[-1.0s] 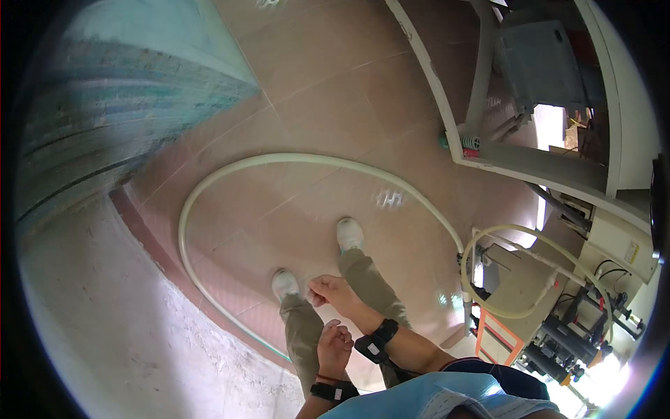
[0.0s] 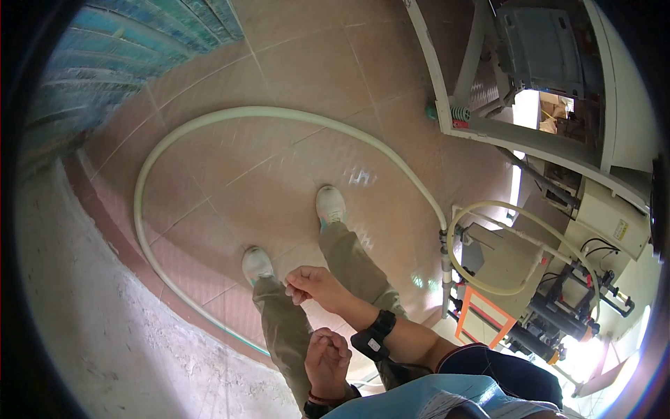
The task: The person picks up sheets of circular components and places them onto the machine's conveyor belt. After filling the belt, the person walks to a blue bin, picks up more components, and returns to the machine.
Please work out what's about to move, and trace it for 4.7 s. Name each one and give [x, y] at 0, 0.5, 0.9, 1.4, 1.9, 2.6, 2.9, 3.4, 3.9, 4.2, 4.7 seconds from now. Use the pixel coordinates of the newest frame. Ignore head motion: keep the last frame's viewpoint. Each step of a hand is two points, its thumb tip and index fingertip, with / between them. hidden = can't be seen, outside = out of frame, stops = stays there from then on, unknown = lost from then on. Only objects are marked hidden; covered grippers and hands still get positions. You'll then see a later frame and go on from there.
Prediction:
left hand: [323, 339]/[328, 334] [326, 341]/[330, 337] [332, 338]/[336, 334] [352, 367]/[356, 362] outside [604, 366]/[607, 357] [563, 372]/[562, 371] [515, 389]/[514, 390] [502, 398]/[501, 399] [492, 403]/[492, 404] [473, 411]/[473, 412]
right hand: [292, 276]/[289, 283] [292, 277]/[287, 283] [300, 276]/[299, 289] [381, 262]/[370, 272] [563, 242]/[554, 262] [571, 331]/[567, 336] [505, 396]/[503, 398] outside outside outside outside

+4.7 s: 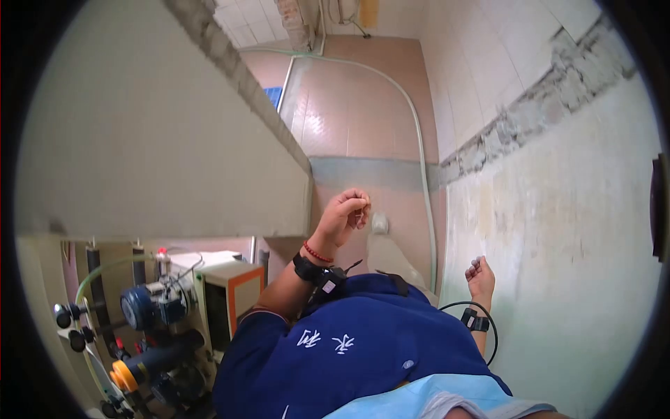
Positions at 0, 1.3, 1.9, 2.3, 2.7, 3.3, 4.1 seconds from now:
wooden stool with white seat: hidden [207, 73] [207, 73] [207, 73] [203, 67] [201, 68] [139, 56]
left hand: [364, 202]/[365, 203] outside [221, 19]/[222, 20] [195, 45]/[195, 46] [195, 61]/[198, 64] [198, 66]/[205, 70] [125, 83]/[126, 85]
right hand: [486, 255]/[480, 259] outside outside outside [211, 5]/[212, 6] [173, 25]/[175, 25] [145, 46]/[147, 46]

